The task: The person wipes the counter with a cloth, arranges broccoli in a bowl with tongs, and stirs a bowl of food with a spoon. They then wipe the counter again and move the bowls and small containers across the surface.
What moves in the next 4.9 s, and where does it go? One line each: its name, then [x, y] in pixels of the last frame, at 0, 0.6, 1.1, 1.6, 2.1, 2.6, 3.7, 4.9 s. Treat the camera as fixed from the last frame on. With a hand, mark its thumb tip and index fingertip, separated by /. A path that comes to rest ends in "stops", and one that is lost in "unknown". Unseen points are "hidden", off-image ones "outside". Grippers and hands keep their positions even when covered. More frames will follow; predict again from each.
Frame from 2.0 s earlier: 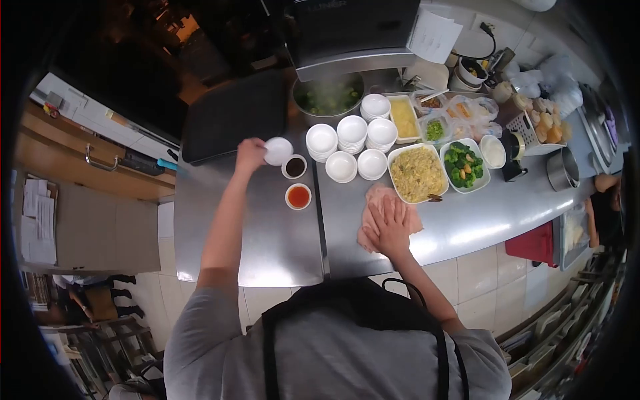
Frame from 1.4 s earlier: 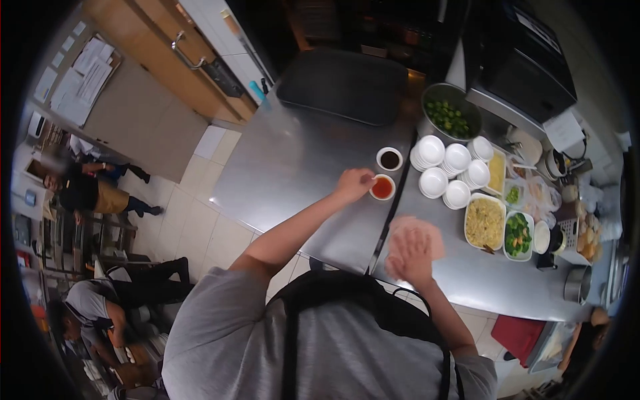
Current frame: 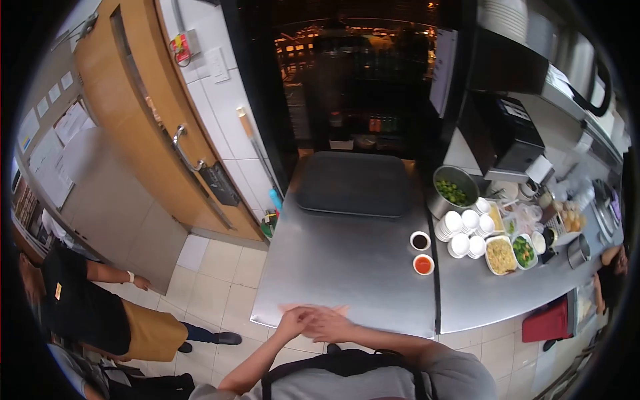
pink cloth: [314, 313] [441, 353] [478, 312] [547, 291] [563, 266] [564, 264] [525, 267] [566, 275]
white square bowl of yellow food: [501, 255] [501, 255] [501, 255] [501, 255] [501, 255] [501, 255] [537, 271] [499, 273]
left hand: [312, 314]/[311, 309] [445, 347]/[445, 340] [492, 334]/[492, 329] [508, 310]/[506, 307] [509, 290]/[506, 291] [505, 263]/[499, 257] [537, 282]/[534, 274] [499, 285]/[495, 278]
right hand: [315, 339]/[305, 322] [444, 358]/[440, 355] [465, 324]/[469, 309] [545, 285]/[549, 278] [562, 256]/[565, 252] [561, 257]/[564, 251] [540, 268]/[531, 266] [572, 263]/[566, 265]

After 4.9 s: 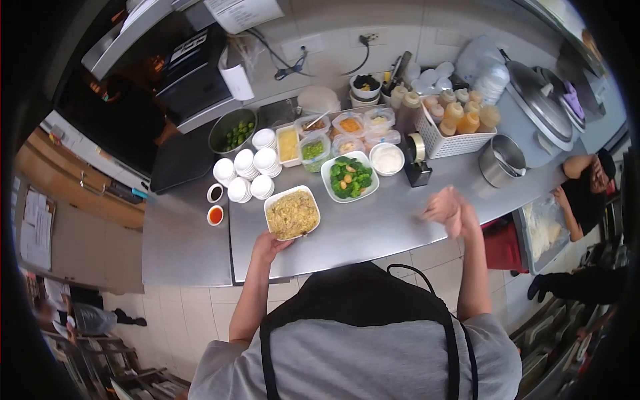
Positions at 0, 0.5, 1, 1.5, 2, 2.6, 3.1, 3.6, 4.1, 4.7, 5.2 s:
pink cloth: [443, 208] [459, 198] [341, 228] [457, 212] [483, 205] [461, 179] [475, 145] [451, 132] [459, 132] [450, 133] [449, 142]
white square bowl of yellow food: [293, 214] [301, 192] stops
left hand: [280, 231]/[284, 221] [271, 214]/[273, 210] [275, 226]/[279, 226] [286, 222]/[291, 223] [279, 225]/[284, 226] [277, 236]/[282, 238] [273, 235]/[278, 237] stops
right hand: [454, 188]/[442, 191] [435, 201]/[443, 188] [330, 257]/[319, 239] [461, 208]/[457, 199] [488, 188]/[492, 185] [456, 183]/[459, 169] [474, 129]/[474, 123] [448, 114]/[453, 115] [459, 118]/[463, 112] [448, 121]/[446, 115] [452, 126]/[448, 118]

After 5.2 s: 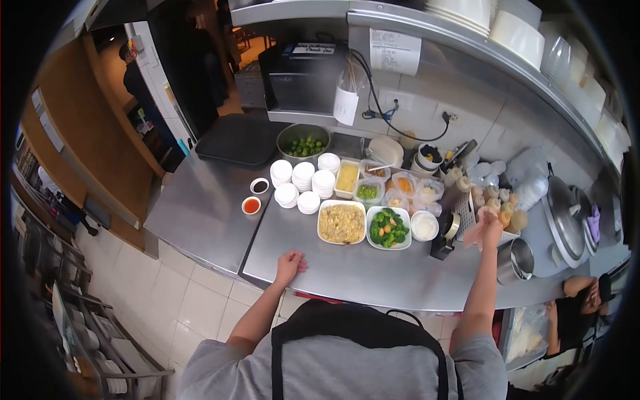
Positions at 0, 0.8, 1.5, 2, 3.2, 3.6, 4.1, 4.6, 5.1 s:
pink cloth: [480, 230] [487, 216] [484, 260] [445, 272] [370, 262] [330, 242] [390, 271] [481, 280] [479, 273]
white square bowl of yellow food: [342, 223] [342, 223] [342, 223] [342, 223] [344, 247] [371, 265] [349, 244] [334, 230] [341, 221]
left hand: [300, 251]/[303, 253] [300, 251]/[303, 254] [302, 250]/[305, 253] [324, 239]/[325, 234] [322, 263]/[325, 247] [345, 275]/[352, 267] [327, 257]/[333, 244] [320, 242]/[323, 235] [324, 242]/[323, 238]
right hand: [487, 218]/[487, 210] [495, 206]/[497, 200] [501, 240]/[499, 244] [446, 266]/[452, 256] [390, 240]/[374, 233] [376, 240]/[357, 238] [409, 260]/[395, 255] [501, 268]/[496, 264] [477, 262]/[485, 258]

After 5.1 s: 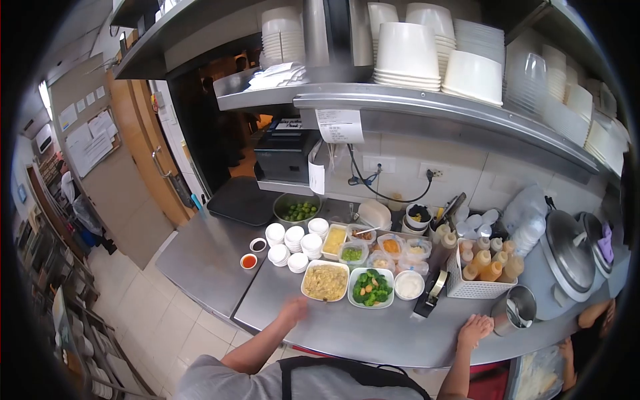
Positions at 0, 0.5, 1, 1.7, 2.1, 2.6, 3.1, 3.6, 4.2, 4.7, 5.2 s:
pink cloth: [477, 327] [476, 325] [354, 332] [243, 322] [280, 299] [281, 308] [281, 308] [281, 308] [281, 312] [261, 291] [377, 350]
small cup of red sauce: [248, 262] [248, 262] [248, 262] [248, 262] [248, 262] [247, 258] [249, 259] [265, 238] stops
small cup of dark sauce: [258, 245] [258, 245] [258, 245] [258, 245] [258, 245] [258, 245] [257, 243] [269, 225] stops
left hand: [305, 297]/[306, 294] [315, 314]/[316, 311] [252, 319]/[255, 318] [214, 368]/[214, 367] [203, 375]/[202, 375] [206, 361]/[206, 361] [209, 367]/[207, 365] [210, 361]/[210, 363] [210, 355]/[210, 354] [211, 364]/[212, 365] [222, 362]/[223, 364]
right hand: [470, 317]/[480, 311] [469, 317]/[483, 312] [321, 344]/[334, 326] [237, 326]/[228, 318] [248, 302]/[248, 287] [240, 277]/[232, 260] [248, 265]/[240, 254] [263, 245]/[259, 235] [265, 290]/[266, 289] [245, 290]/[250, 277] [373, 336]/[383, 326]

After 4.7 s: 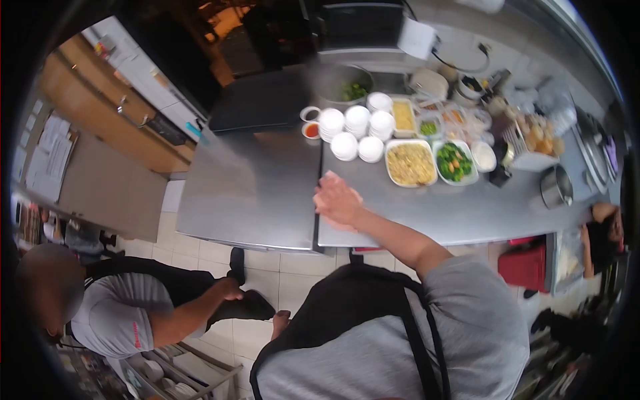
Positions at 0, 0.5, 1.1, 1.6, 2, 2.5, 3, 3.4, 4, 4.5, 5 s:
pink cloth: [336, 199] [471, 228] [498, 223] [537, 226] [561, 225] [522, 216] [501, 210] [435, 231] [503, 222] [534, 216] [544, 229]
left hand: [291, 311]/[291, 311] [302, 303]/[303, 304] [359, 303]/[356, 301] [426, 271]/[425, 270] [403, 289]/[397, 289] [424, 285]/[418, 285] [406, 318]/[400, 320] [414, 360]/[410, 362] [429, 351]/[426, 352] [460, 363]/[457, 365] [472, 347]/[468, 348]
right hand: [322, 205]/[321, 187] [473, 213]/[481, 201] [505, 212]/[508, 199] [549, 222]/[553, 212] [572, 217]/[572, 216] [536, 219]/[533, 211] [498, 212]/[502, 194] [431, 247]/[425, 225] [504, 231]/[500, 217] [534, 234]/[539, 216] [541, 243]/[547, 227]

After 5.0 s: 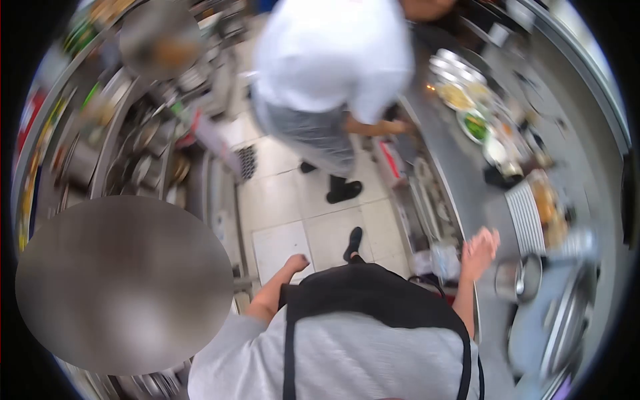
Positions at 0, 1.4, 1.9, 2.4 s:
pink cloth: [481, 247] [483, 246] [484, 246] [487, 213]
right hand: [467, 241]/[487, 230] [468, 243]/[488, 237] [468, 243]/[489, 237] [476, 208]/[489, 200]

